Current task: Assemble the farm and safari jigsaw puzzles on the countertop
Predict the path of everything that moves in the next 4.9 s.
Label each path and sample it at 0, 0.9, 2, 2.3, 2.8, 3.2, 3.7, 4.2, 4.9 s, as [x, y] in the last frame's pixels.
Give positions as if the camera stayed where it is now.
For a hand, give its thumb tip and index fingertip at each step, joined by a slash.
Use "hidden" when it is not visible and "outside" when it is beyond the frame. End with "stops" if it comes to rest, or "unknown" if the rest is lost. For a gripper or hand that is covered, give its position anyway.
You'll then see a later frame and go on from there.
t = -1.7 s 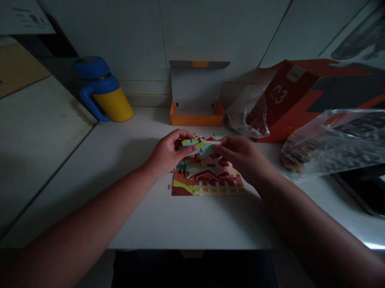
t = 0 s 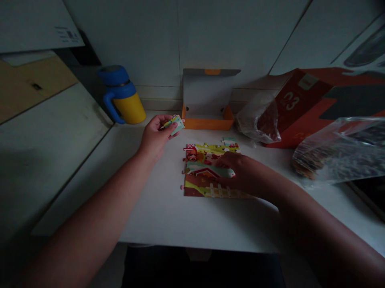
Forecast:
stack of puzzle pieces: [174, 123] [161, 119] [167, 123] [169, 124] [176, 128] [177, 127] [179, 124] [179, 125] [178, 128]
barn roof puzzle section: [208, 170] [176, 141] [181, 142] [181, 142] [185, 142] stops
pale green sky puzzle piece: hidden hidden hidden hidden hidden hidden [186, 133] [186, 132] [207, 130]
left hand: [178, 125]/[171, 120] [165, 118]/[158, 115] [171, 123]/[164, 119] [172, 124]/[166, 120] [184, 134]/[178, 126] [181, 133]/[175, 121] [181, 129]/[175, 123] [181, 129]/[175, 123] [177, 126]/[174, 123]
right hand: [215, 179]/[214, 167] [183, 144]/[184, 138] [194, 143]/[189, 138] [193, 142]/[190, 139] [182, 132]/[189, 134] [181, 130]/[186, 128] [186, 127]/[191, 125] [187, 126]/[191, 128] [210, 135]/[201, 129]

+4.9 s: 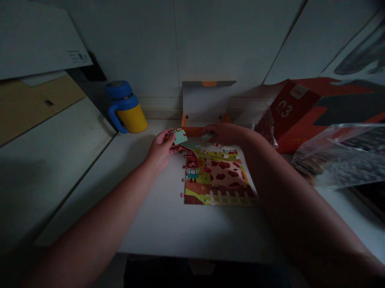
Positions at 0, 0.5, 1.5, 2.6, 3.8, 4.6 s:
pale green sky puzzle piece: [207, 138] [204, 144] hidden [203, 147] stops
plain green sky puzzle piece: [180, 138] [182, 137] [184, 140] [219, 145] [214, 146] [213, 146]
right hand: [210, 142]/[201, 136] [206, 146]/[203, 144] [185, 140]/[189, 144] [224, 142]/[215, 142] [217, 149]/[211, 145] [192, 135]/[192, 134]

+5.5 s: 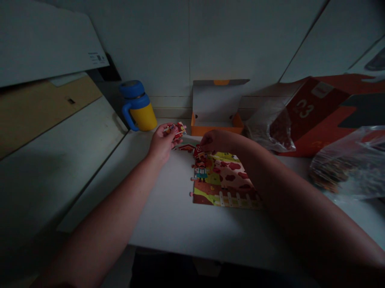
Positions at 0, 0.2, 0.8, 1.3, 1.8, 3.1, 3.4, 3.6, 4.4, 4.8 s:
red barn window puzzle piece: [198, 151] [198, 152] [189, 154] [187, 157] [187, 166] [181, 160] [173, 154] stops
right hand: [201, 150]/[201, 150] [203, 152]/[204, 152] [192, 153]/[194, 155] [192, 155]/[194, 156] [194, 161]/[195, 162] [189, 166]/[185, 154] [182, 162]/[180, 152] [182, 161]/[180, 152] [183, 160]/[176, 154] [188, 134]/[194, 134]

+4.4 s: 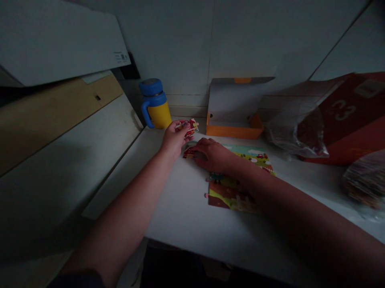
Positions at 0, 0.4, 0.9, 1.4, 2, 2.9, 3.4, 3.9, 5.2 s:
red and purple puzzle piece: hidden [201, 130] [206, 130] [210, 133] [205, 142] [188, 160] stops
left hand: [191, 123]/[186, 123] [201, 131]/[196, 126] [202, 130]/[197, 125] [199, 129]/[194, 124] [191, 125]/[187, 122] stops
right hand: [197, 159]/[190, 152] [205, 133]/[210, 132] [209, 131]/[214, 132] [207, 131]/[212, 136] [205, 144]/[206, 139] [192, 163]/[190, 163] [187, 169]/[188, 159] [194, 153]/[196, 153] [209, 137]/[212, 133]

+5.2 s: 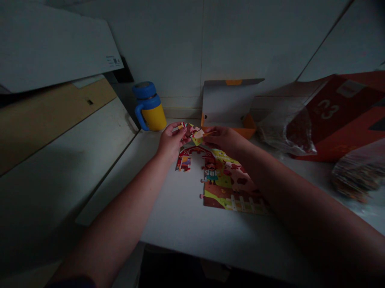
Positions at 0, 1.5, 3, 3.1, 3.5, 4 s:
yellow and cream puzzle piece: [199, 136] [180, 179] [180, 180] [180, 179] [181, 177] hidden
pink pig corner puzzle piece: hidden [192, 131] [194, 132] [194, 132] [199, 136] [186, 185]
left hand: [188, 128]/[182, 125] [186, 128]/[181, 125] [187, 128]/[183, 125] [188, 128]/[183, 126] [195, 131]/[190, 128] [183, 124]/[179, 124]
right hand: [203, 139]/[206, 134] [186, 176]/[187, 181] [183, 187]/[187, 181] unknown

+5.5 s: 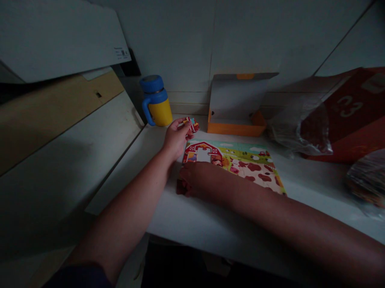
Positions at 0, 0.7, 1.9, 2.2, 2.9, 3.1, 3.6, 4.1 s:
stack of puzzle pieces: [191, 126] [191, 126] [191, 126] [191, 125] [191, 126] [191, 126] [195, 129] [202, 128]
red striped puzzle piece: [194, 126] [194, 126] [194, 126] [194, 125] [194, 125] [194, 125] [202, 128] [214, 121]
left hand: [192, 121]/[188, 120] [192, 121]/[189, 121] [192, 121]/[189, 121] [191, 121]/[189, 121] [193, 121]/[189, 122] [192, 122]/[190, 122] [203, 128]/[197, 125] [202, 124]/[197, 125]
right hand: [189, 194]/[182, 190] [186, 196]/[182, 194] [188, 196]/[184, 185] [187, 191]/[184, 186] [188, 193]/[185, 187] [186, 193]/[185, 192] [207, 136]/[211, 130] [216, 122]/[219, 124]

